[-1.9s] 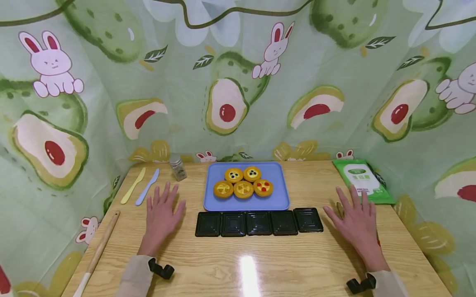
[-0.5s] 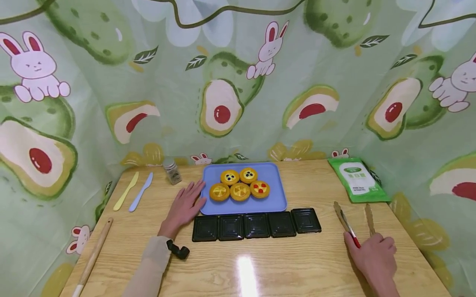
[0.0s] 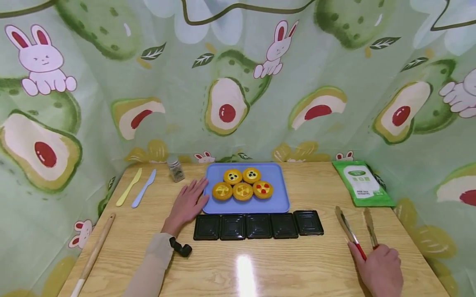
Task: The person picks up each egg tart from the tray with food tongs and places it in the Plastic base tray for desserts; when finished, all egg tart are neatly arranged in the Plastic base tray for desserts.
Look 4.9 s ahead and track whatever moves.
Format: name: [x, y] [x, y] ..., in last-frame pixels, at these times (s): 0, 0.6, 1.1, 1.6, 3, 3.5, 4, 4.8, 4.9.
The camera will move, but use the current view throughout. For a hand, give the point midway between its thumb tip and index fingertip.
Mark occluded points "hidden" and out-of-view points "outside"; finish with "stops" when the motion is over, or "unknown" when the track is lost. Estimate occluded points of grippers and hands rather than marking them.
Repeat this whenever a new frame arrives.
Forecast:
metal tongs with red handles: [364, 238] [362, 239] [322, 216] [295, 210] [282, 205] [284, 206] [287, 205] [263, 212] [260, 213]
egg tart with red fruit: [263, 190] [263, 190] [263, 190] [263, 190] [263, 190] [265, 190] [266, 187] [238, 197] [234, 199]
right hand: [362, 247] [359, 248] [322, 220] [296, 211] [284, 208] [286, 206] [289, 207] [264, 212] [261, 213]

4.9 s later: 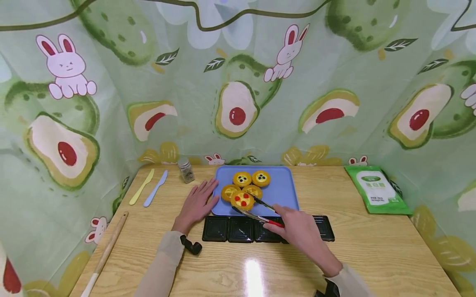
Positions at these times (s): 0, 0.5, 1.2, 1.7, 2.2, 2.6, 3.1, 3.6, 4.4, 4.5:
metal tongs with red handles: [268, 216] [254, 221] [242, 233] [242, 233] [246, 223] [270, 207] [276, 208] stops
egg tart with red fruit: [242, 201] [226, 210] [215, 225] stops
right hand: [269, 216] [255, 222] [243, 233] [243, 232] [249, 222] [270, 208] [277, 211] stops

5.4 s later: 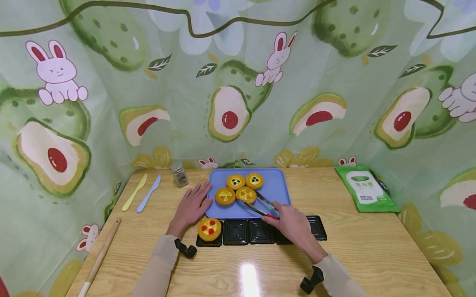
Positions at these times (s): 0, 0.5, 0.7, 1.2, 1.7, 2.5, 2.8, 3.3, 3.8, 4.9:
metal tongs with red handles: [268, 210] [268, 210] [268, 212] [267, 227] [262, 239] [262, 239] [263, 237] [268, 224] [276, 209] [273, 194]
egg tart with yellow fruit: [246, 196] [243, 195] [243, 196] [239, 213] [236, 228] stops
right hand: [269, 213] [269, 215] [268, 214] [268, 231] [264, 240] [264, 240] [267, 243] [270, 224] [277, 216] [275, 200]

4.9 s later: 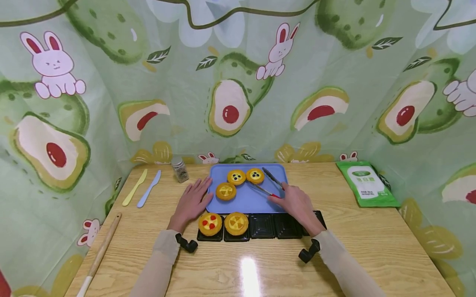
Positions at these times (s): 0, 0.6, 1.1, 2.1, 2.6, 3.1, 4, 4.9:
metal tongs with red handles: [274, 190] [273, 190] [274, 189] [277, 195] [283, 207] [292, 227] [290, 238] [285, 224]
egg tart with blueberries: [255, 176] [255, 176] [257, 176] [256, 180] [259, 190] [263, 209] [262, 223] [262, 223]
right hand: [275, 195] [274, 195] [275, 193] [279, 201] [282, 209] [290, 223] [290, 238] [285, 222]

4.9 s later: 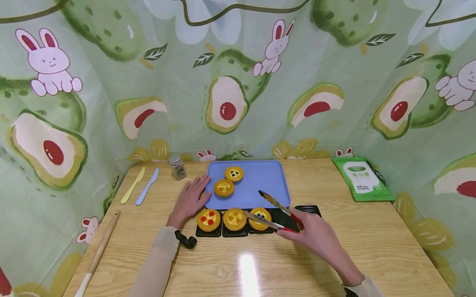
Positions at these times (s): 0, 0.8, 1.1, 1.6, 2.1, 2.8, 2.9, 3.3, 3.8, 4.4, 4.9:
metal tongs with red handles: [283, 219] [262, 203] [255, 200] [246, 198] [245, 197] [246, 196] [247, 197] [252, 197] [272, 201] [303, 214] [315, 232]
egg tart with yellow fruit: [224, 188] [224, 188] [224, 188] [224, 188] [224, 188] [224, 188] [224, 188] [228, 187] [246, 188] [275, 196] [287, 215]
right hand: [283, 217] [268, 211] [259, 208] [251, 204] [248, 203] [250, 203] [251, 203] [256, 204] [274, 208] [300, 215] [315, 240]

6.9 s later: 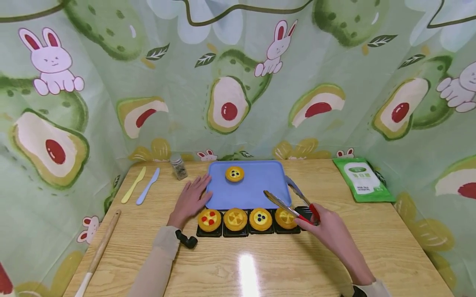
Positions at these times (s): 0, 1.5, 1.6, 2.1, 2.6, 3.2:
metal tongs with red handles: [301, 208] [253, 182] [253, 182] [253, 183] [255, 183] [262, 185]
right hand: [301, 216] [257, 188] [257, 188] [256, 189] [258, 189] [265, 191]

